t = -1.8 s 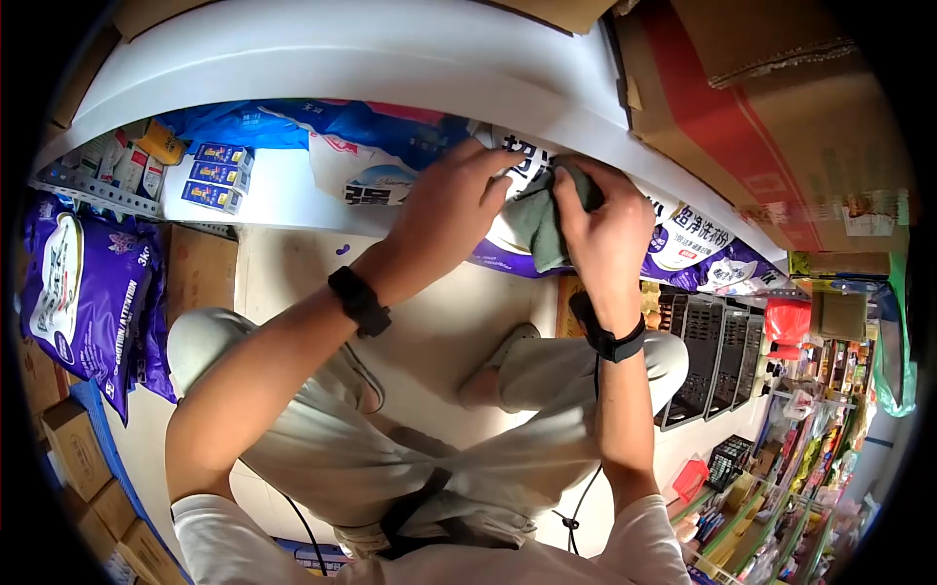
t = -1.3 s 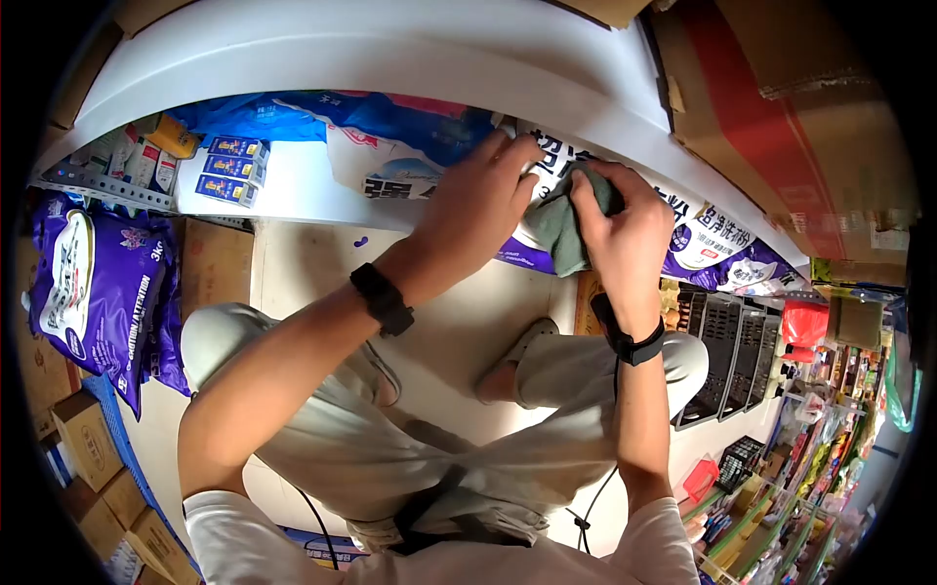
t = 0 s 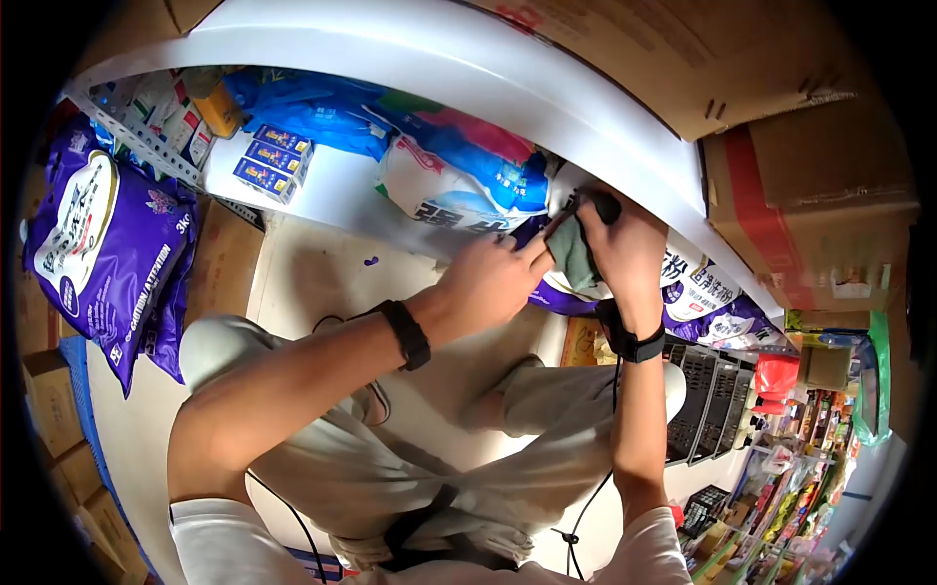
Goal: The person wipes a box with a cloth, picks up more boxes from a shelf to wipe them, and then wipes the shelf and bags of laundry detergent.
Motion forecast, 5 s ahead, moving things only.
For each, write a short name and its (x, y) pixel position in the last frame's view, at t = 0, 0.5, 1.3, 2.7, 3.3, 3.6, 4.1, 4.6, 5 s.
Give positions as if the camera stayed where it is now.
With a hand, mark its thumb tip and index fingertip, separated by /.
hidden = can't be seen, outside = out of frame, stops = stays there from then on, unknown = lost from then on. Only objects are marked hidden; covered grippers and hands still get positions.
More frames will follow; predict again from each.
green cleaning cloth: (577, 244) (583, 242) (556, 254) (576, 258) (571, 244) (588, 250) (563, 266) (612, 284) (620, 290)
left hand: (522, 282)/(528, 260) (523, 283)/(542, 259) (532, 309)/(543, 277) (527, 318)/(545, 283) (529, 319)/(552, 282) (530, 316)/(559, 277) (528, 322)/(534, 297) (532, 306)/(556, 268) (568, 285)/(590, 252)
right hand: (587, 202)/(597, 190) (593, 196)/(604, 186) (565, 218)/(576, 206) (595, 220)/(607, 211) (588, 214)/(599, 203) (601, 215)/(612, 204) (573, 228)/(582, 216) (637, 249)/(642, 242) (636, 254)/(642, 245)

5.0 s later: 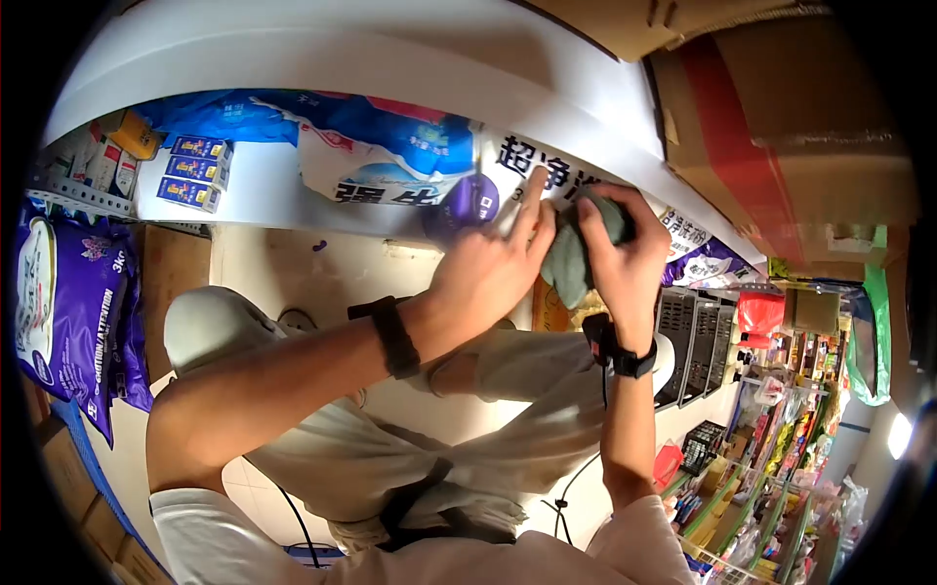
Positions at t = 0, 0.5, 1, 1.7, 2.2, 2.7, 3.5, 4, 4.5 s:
green cleaning cloth: (574, 249) (553, 227) (567, 231) (557, 216) (538, 246) (563, 256) (550, 250) (580, 266) (578, 285)
left hand: (515, 248)/(534, 208) (497, 268)/(500, 242) (476, 281)/(501, 234) (505, 291)/(507, 239) (495, 292)/(500, 259) (499, 287)/(500, 268) (557, 211)/(545, 213) (567, 217)/(576, 196) (565, 235)/(571, 221)
right hand: (587, 206)/(595, 194) (559, 183)/(566, 166) (574, 182)/(577, 171) (571, 169)/(579, 158) (545, 209)/(551, 197) (576, 221)/(590, 197) (547, 271)/(591, 213) (583, 234)/(588, 210) (584, 231)/(567, 212)

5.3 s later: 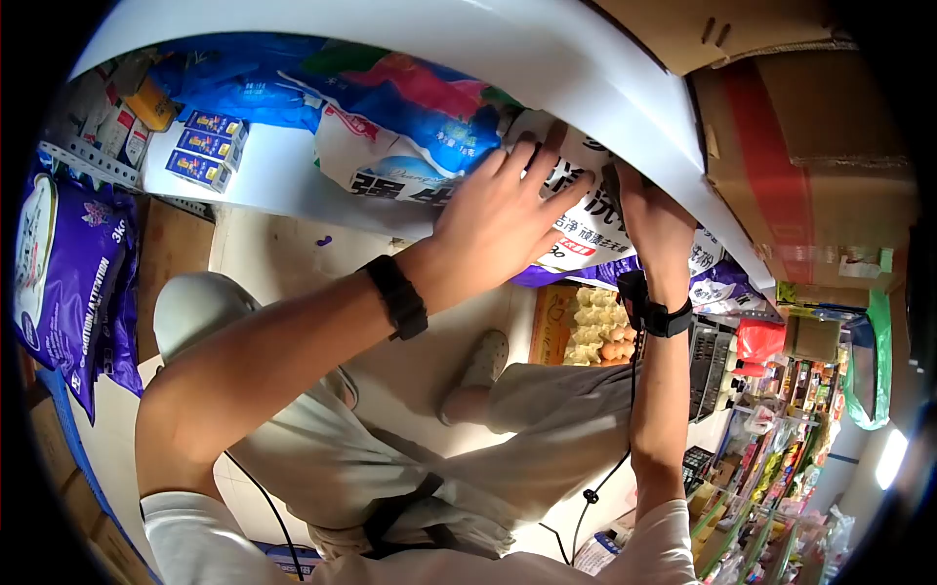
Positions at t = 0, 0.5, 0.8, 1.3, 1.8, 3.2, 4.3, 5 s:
green cleaning cloth: (638, 175) (636, 171) (643, 181) (630, 166) (611, 180) (656, 197) (652, 197) (647, 201)
left hand: (552, 231)/(584, 175) (549, 235)/(578, 178) (555, 232)/(588, 173) (549, 231)/(576, 175) (556, 238)/(568, 182) (552, 232)/(591, 176) (567, 231)/(613, 177) (573, 231)/(620, 180)
right hand: (620, 159)/(630, 156) (611, 161)/(629, 155) (627, 168)/(636, 162) (604, 158)/(624, 141) (599, 179)/(606, 157) (632, 171)/(643, 165) (637, 175)/(643, 161) (643, 180)/(652, 172)

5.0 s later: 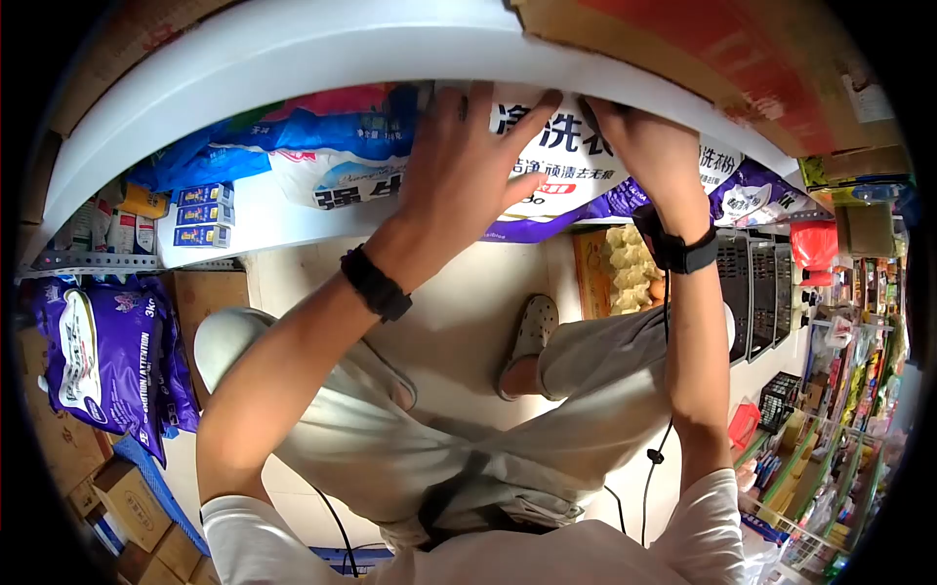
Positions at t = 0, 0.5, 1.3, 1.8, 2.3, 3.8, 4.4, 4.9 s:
green cleaning cloth: (608, 113) (619, 121) (593, 124) (610, 128) (659, 136) (657, 123) (622, 122) (636, 127)
left hand: (534, 172)/(557, 100) (530, 171)/(556, 100) (527, 182)/(523, 117) (523, 185)/(503, 135) (525, 179)/(501, 130) (522, 179)/(506, 132) (524, 178)/(501, 129) (522, 180)/(506, 137)
right hand: (592, 90)/(601, 79) (594, 116)/(605, 99) (565, 107)/(573, 88) (600, 104)/(614, 82) (651, 94)/(659, 86) (632, 110)/(647, 94) (593, 119)/(612, 98) (611, 118)/(627, 103)

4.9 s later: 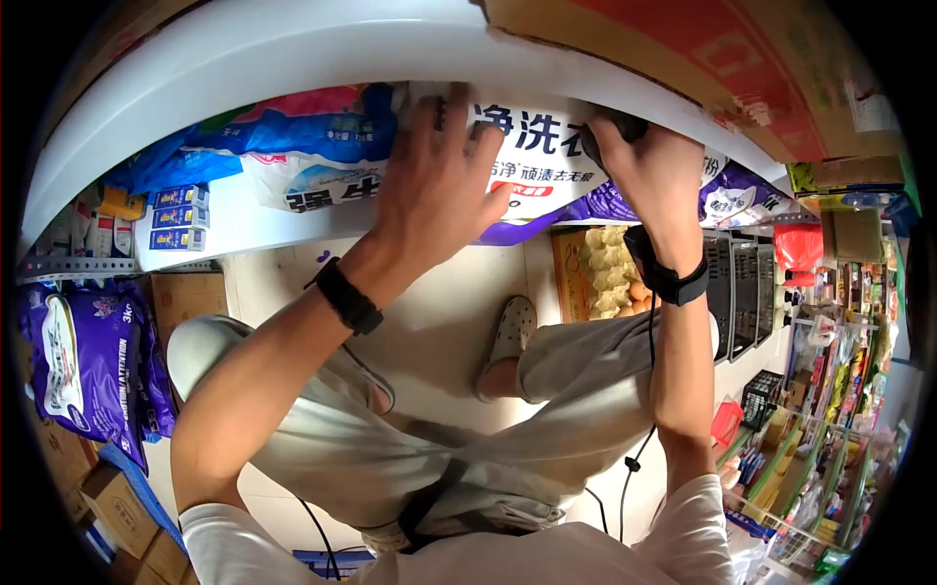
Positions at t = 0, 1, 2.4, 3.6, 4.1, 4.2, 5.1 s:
green cleaning cloth: (618, 129) (607, 123) (516, 256) (505, 290) (359, 240) (332, 228) (370, 228)
left hand: (498, 182)/(481, 138) (499, 182)/(480, 133) (468, 219)/(491, 148) (333, 201)/(356, 128) (286, 112)/(299, 83) stops
right hand: (592, 119)/(609, 104) (590, 110)/(609, 96) (511, 277)/(508, 252) (498, 290)/(488, 271) (342, 236)/(337, 215) (319, 228)/(310, 207) (358, 237)/(348, 219)

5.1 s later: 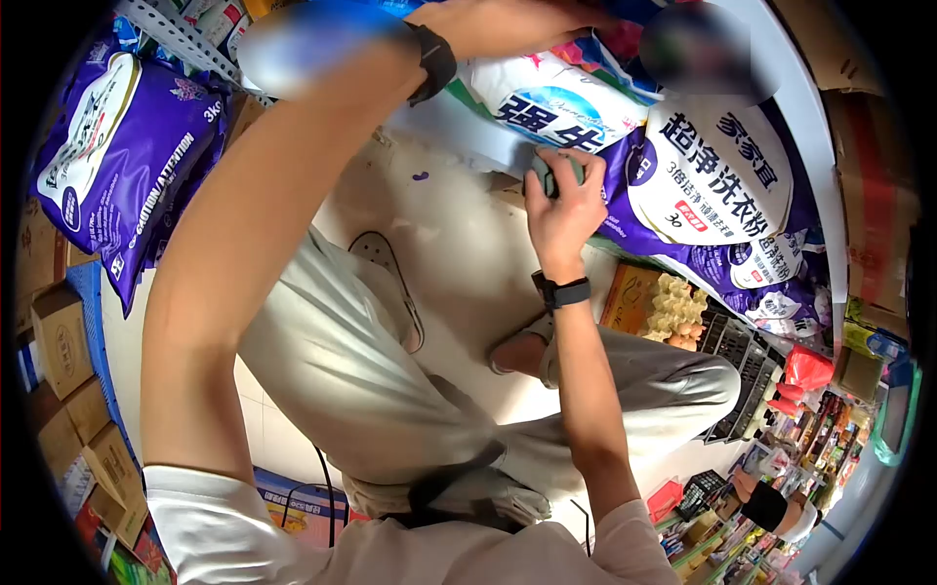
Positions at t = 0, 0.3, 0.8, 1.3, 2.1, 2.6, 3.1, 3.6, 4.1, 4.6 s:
green cleaning cloth: (555, 174) (539, 144) (562, 150) (537, 148) (547, 156) (558, 156) (583, 174) (590, 162) (559, 216) hidden
left hand: (575, 32)/(603, 18) (573, 34)/(595, 26) (574, 37)/(605, 22) (568, 38)/(600, 21) (572, 34)/(598, 16) (574, 36)/(594, 25) (575, 41)/(591, 21) (579, 36)/(603, 18) (492, 27)/(506, 5) outside
right hand: (532, 174)/(542, 154) (520, 140)/(533, 118) (536, 150)/(549, 130) (509, 149)/(521, 127) (518, 152)/(531, 129) (534, 155)/(548, 132) (564, 166)/(584, 145) (571, 158)/(588, 137) (531, 239)/(549, 217) (480, 402)/(494, 386)

